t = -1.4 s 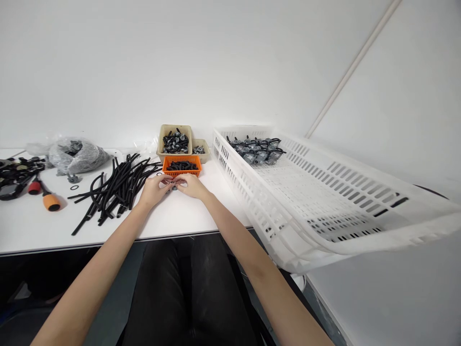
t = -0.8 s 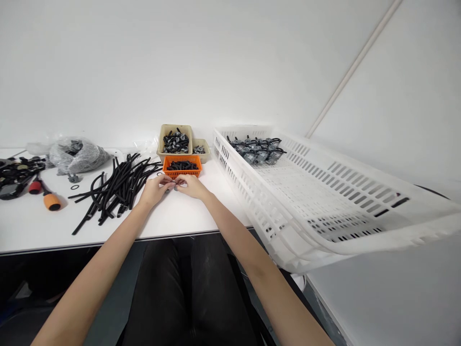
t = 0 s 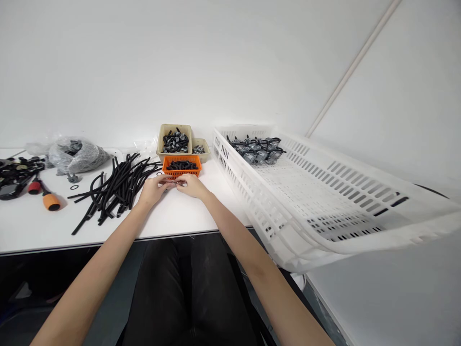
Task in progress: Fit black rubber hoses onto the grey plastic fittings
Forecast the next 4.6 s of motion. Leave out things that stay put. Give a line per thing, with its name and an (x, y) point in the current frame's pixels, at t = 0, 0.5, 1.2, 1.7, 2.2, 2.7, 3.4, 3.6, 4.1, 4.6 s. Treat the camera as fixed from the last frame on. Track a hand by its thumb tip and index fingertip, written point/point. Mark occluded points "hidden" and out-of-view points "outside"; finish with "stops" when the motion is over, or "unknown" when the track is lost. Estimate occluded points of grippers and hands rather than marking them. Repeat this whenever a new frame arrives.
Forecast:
left hand: (173, 184)/(173, 179) (174, 184)/(174, 179) (174, 183)/(173, 179) (174, 184)/(173, 178) (172, 183)/(172, 178) (170, 183)/(172, 178) (172, 180)/(173, 174) (170, 176)/(169, 171) (154, 167)/(153, 170) (125, 168)/(128, 173)

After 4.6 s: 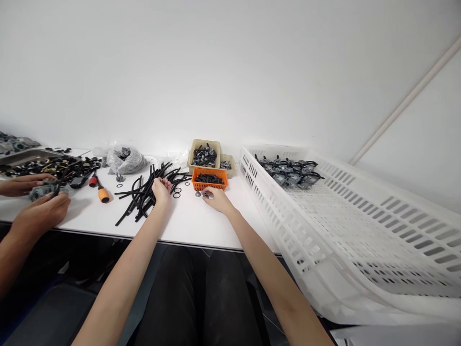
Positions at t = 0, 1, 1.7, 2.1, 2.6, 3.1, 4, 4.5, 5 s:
grey carburetor-like fitting body: (44, 192) (44, 192) (44, 192) (44, 192) (44, 192) (108, 195) (204, 184) (213, 191) (214, 195)
left hand: (160, 177)/(161, 181) (135, 176)/(149, 167) unknown
right hand: (205, 197)/(200, 194) (204, 197)/(200, 194) (204, 197)/(200, 193) (204, 196)/(200, 193) (204, 197)/(200, 194) (204, 197)/(199, 194) (210, 185)/(207, 184) (209, 185)/(204, 186) (205, 186)/(208, 189)

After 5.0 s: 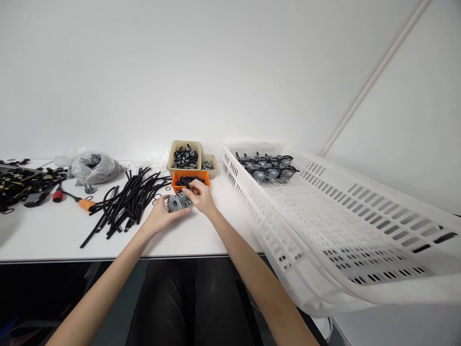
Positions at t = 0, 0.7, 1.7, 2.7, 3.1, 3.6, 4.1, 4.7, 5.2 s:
grey carburetor-like fitting body: (179, 202) (184, 192) (174, 201) (176, 200) (174, 200) stops
short black rubber hose: hidden (201, 175) (199, 190) (197, 195) (196, 197) (194, 194) (194, 197) stops
left hand: (187, 208)/(174, 196) (191, 206)/(181, 180) (187, 208)/(180, 191) (188, 212)/(180, 189) (179, 203)/(178, 190) (178, 198)/(176, 191) (181, 204)/(176, 192) (183, 207)/(178, 194) (183, 207)/(179, 194)
right hand: (183, 188)/(187, 191) (196, 177)/(199, 182) (183, 189)/(187, 198) unknown

